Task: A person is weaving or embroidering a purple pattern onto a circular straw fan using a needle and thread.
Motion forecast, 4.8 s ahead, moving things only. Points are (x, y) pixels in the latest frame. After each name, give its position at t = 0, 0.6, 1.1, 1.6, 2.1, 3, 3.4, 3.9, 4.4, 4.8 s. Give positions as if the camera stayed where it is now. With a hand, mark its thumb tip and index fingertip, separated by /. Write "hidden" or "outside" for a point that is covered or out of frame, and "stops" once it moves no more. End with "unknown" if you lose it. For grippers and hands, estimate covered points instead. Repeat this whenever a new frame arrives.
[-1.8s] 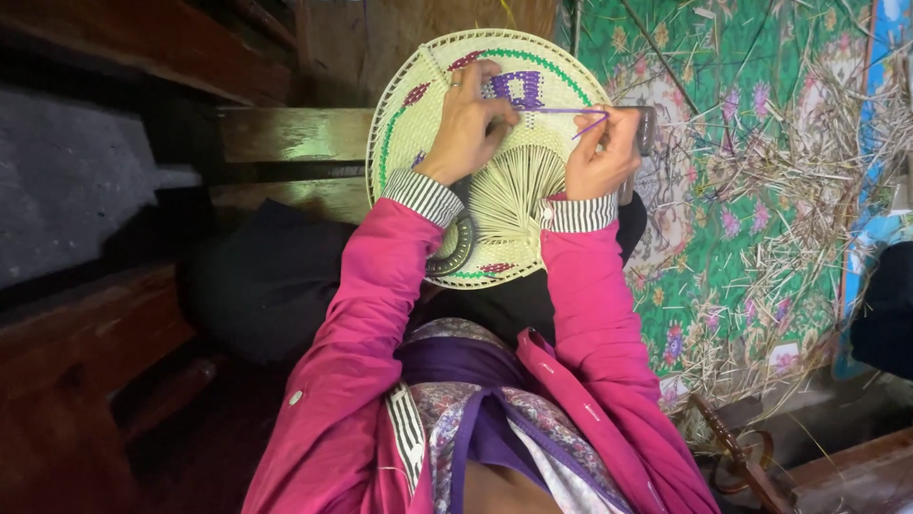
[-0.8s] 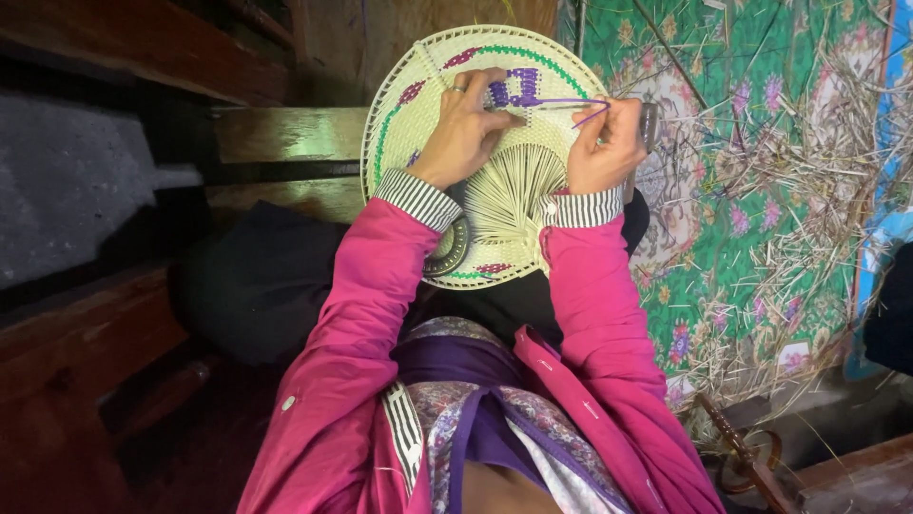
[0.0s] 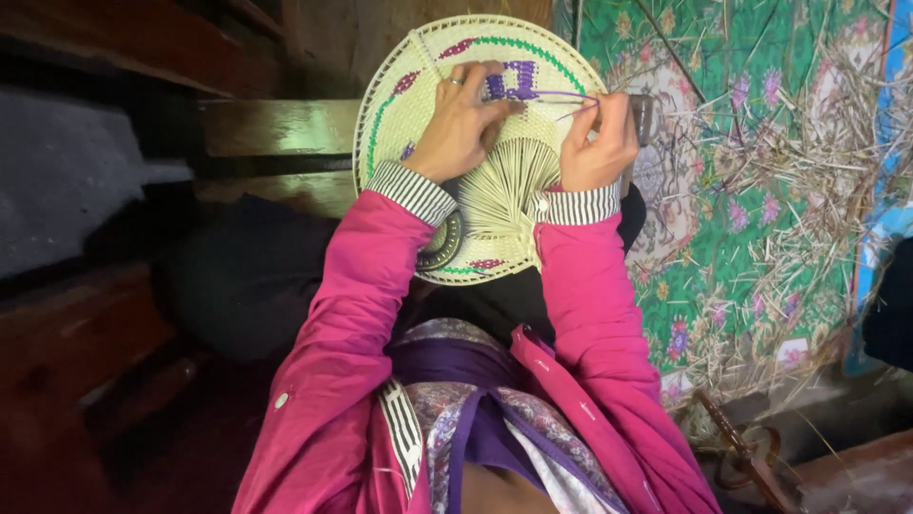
purple thread: (565, 97) (581, 79) (578, 65) (583, 76) (557, 89) (564, 88) (564, 95) (552, 102) (543, 92) (543, 100)
left hand: (493, 120)/(518, 106) (496, 118)/(526, 81) (511, 103)/(524, 76) (509, 105)/(514, 97) (502, 110)/(501, 101) (499, 111)/(511, 109) (500, 109)/(508, 109) (489, 113)/(496, 116) (500, 101)/(476, 100) (469, 104)/(461, 103)
right hand: (591, 109)/(591, 102) (606, 93)/(616, 80) (605, 65)/(610, 56) (613, 76)/(618, 69) (578, 97)/(572, 76) (603, 91)/(602, 101) (590, 98)/(592, 107) (578, 100)/(588, 98) (554, 105)/(558, 97) (539, 112)/(547, 97)

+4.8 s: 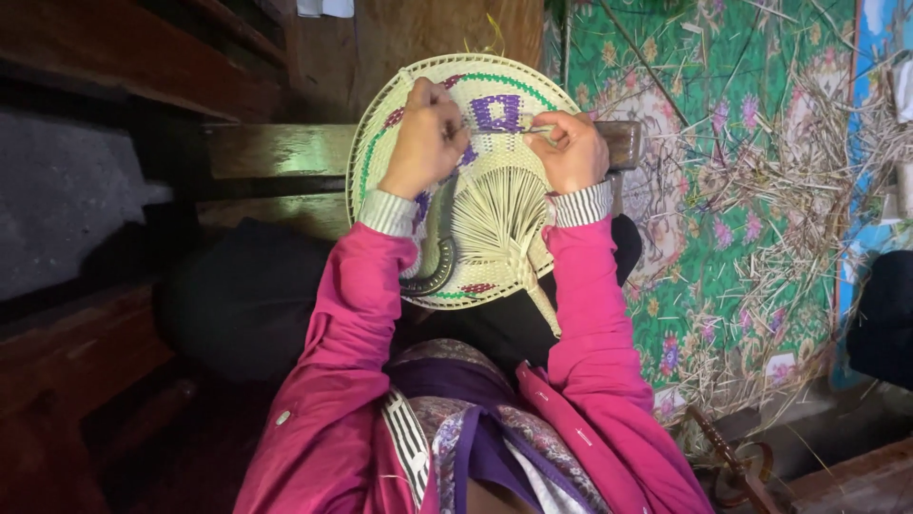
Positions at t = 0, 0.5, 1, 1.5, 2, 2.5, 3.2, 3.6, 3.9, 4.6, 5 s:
round woven straw fan: (471, 181) (471, 181) (471, 181) (481, 173) (470, 178) (469, 185) (462, 187) (453, 189) stops
knife with curved dark handle: (441, 237) (441, 237) (441, 237) (441, 237) (441, 237) (453, 224) (570, 223) (625, 194) (600, 178) (588, 172) (585, 185)
purple thread: (532, 130) (507, 131) (505, 130) (504, 128) (503, 126) (495, 142) (467, 132) (468, 132) (470, 125) (468, 127) (469, 133)
left hand: (462, 136)/(455, 135) (432, 114)/(410, 122) (398, 86)/(387, 103) (502, 134)/(503, 122) (497, 134)/(494, 110) (488, 143)/(482, 129) (479, 143)/(469, 127) (473, 142)/(465, 129) (469, 132)/(463, 125) (468, 134)/(464, 126) (461, 135)/(459, 129)
right hand: (529, 141)/(536, 128) (536, 147)/(533, 123) (532, 146)/(528, 131) (529, 151)/(533, 135) (495, 194)/(488, 175) (439, 217)/(432, 217) (532, 198)/(525, 190) (559, 169)/(560, 148) (536, 148)/(535, 136) (522, 139)/(522, 145) (498, 146)/(509, 160)

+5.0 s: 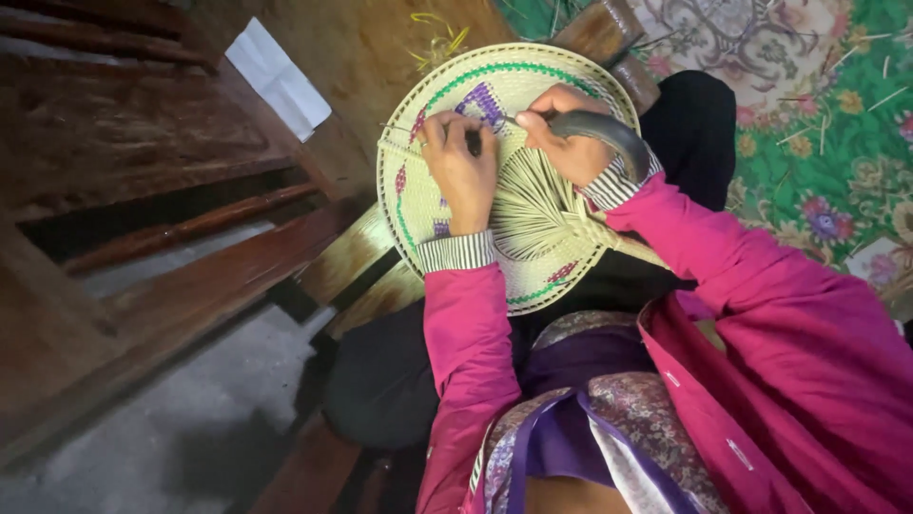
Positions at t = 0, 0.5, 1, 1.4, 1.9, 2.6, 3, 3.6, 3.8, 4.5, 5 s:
knife with curved dark handle: (595, 127) (595, 117) (568, 123) (567, 139) (604, 100) (595, 113) (583, 110) (580, 113) stops
left hand: (487, 132)/(481, 130) (488, 129)/(483, 127) (485, 127)/(479, 125) (483, 122)/(480, 122) (485, 146)/(474, 122) (481, 126)/(470, 132) (479, 121)/(466, 127) stops
right hand: (520, 120)/(537, 125) (520, 107)/(535, 113) (503, 116)/(521, 123) (497, 118)/(516, 124) (531, 88)/(538, 105) (536, 82)/(534, 89) (532, 93)/(534, 89) (535, 98)/(536, 96) (536, 96)/(534, 95) (534, 98)/(534, 98) (531, 100)/(530, 101)

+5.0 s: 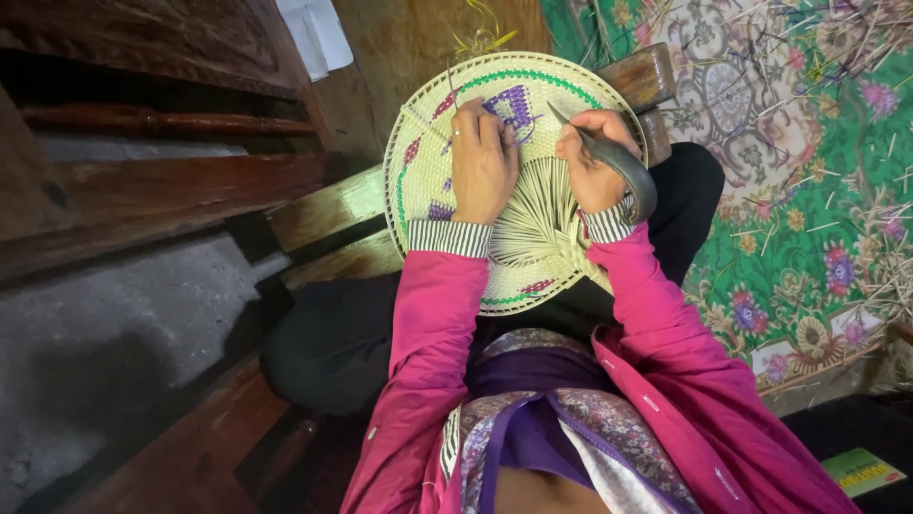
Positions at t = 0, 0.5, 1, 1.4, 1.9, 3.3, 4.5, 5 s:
knife with curved dark handle: (616, 154) (621, 155) (627, 155) (627, 156) (626, 157) (624, 155) (600, 156) (595, 158)
left hand: (511, 124)/(500, 134) (526, 120)/(499, 127) (532, 118)/(513, 124) (528, 119)/(512, 125) (522, 125)/(512, 127) stops
right hand: (570, 126)/(570, 127) (576, 126)/(574, 126) (576, 129)/(576, 124) (583, 128)/(580, 123) (582, 127)/(578, 126) (577, 133)/(580, 127) (550, 140)/(556, 137) (548, 142)/(552, 138)

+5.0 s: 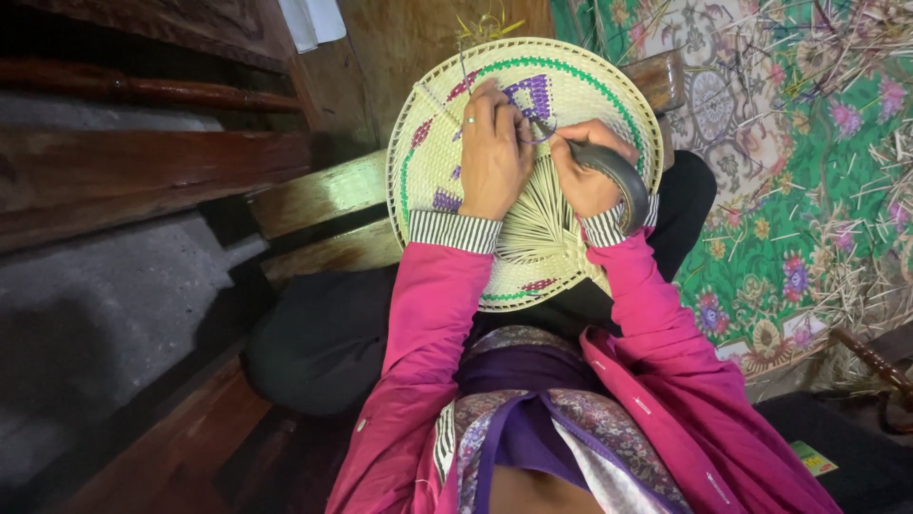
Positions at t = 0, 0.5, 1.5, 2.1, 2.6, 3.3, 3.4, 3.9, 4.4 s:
knife with curved dark handle: (606, 161) (607, 162) (638, 145) (656, 126) (637, 143) (627, 149) (626, 148) (641, 145) (642, 145)
purple thread: (538, 138) (539, 139) (542, 118) (576, 99) (563, 109) (562, 111) (563, 110) (533, 124) (528, 125)
left hand: (523, 122)/(517, 117) (524, 122)/(520, 117) (484, 136)/(471, 135) (530, 129)/(508, 104) (513, 113)/(507, 108) (539, 131)/(522, 125) (551, 129)/(524, 122) (524, 126)/(516, 116) (518, 129)/(513, 114)
right hand: (558, 142)/(564, 138) (559, 142)/(563, 136) (604, 105)/(602, 103) (619, 91)/(622, 83) (604, 115)/(605, 106) (601, 110)/(598, 107) (600, 112)/(595, 111) (604, 120)/(605, 111) (601, 127)/(605, 120)

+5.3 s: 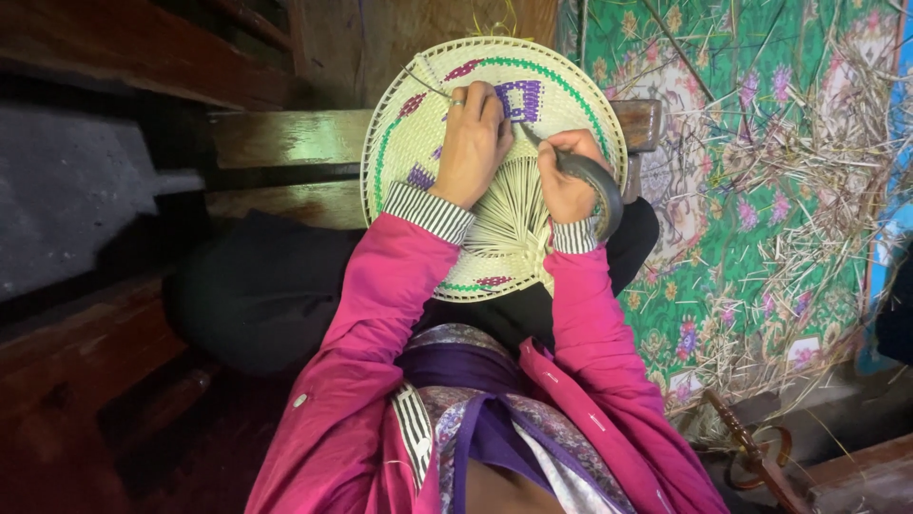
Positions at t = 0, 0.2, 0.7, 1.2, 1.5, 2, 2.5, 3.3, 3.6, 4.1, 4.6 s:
knife with curved dark handle: (585, 168) (584, 169) (568, 174) (603, 182) (513, 195) (440, 161) (440, 161) (440, 161) (440, 161) (440, 161) hidden
purple thread: (515, 123) (514, 123) (516, 123) (500, 160) (486, 195) (501, 105) (560, 112) (600, 118) (576, 134) (558, 131) (721, 67)
left hand: (504, 122)/(502, 104) (504, 122)/(503, 106) (507, 122)/(503, 113) (500, 102)/(491, 105) (374, 85)/(454, 25) (407, 65)/(506, 55) (353, 51)/(427, 15) (531, 132)/(529, 124) (533, 148)/(546, 142) (542, 170)/(540, 154) (509, 142)/(516, 125)
right hand: (545, 148)/(550, 147) (551, 147)/(554, 144) (542, 149)/(545, 150) (560, 147)/(565, 140) (506, 144)/(501, 132) (537, 144)/(528, 121) (587, 150)/(577, 104) (573, 121)/(566, 117) (533, 167)/(530, 174) (521, 184)/(521, 190) (614, 114)/(615, 114)

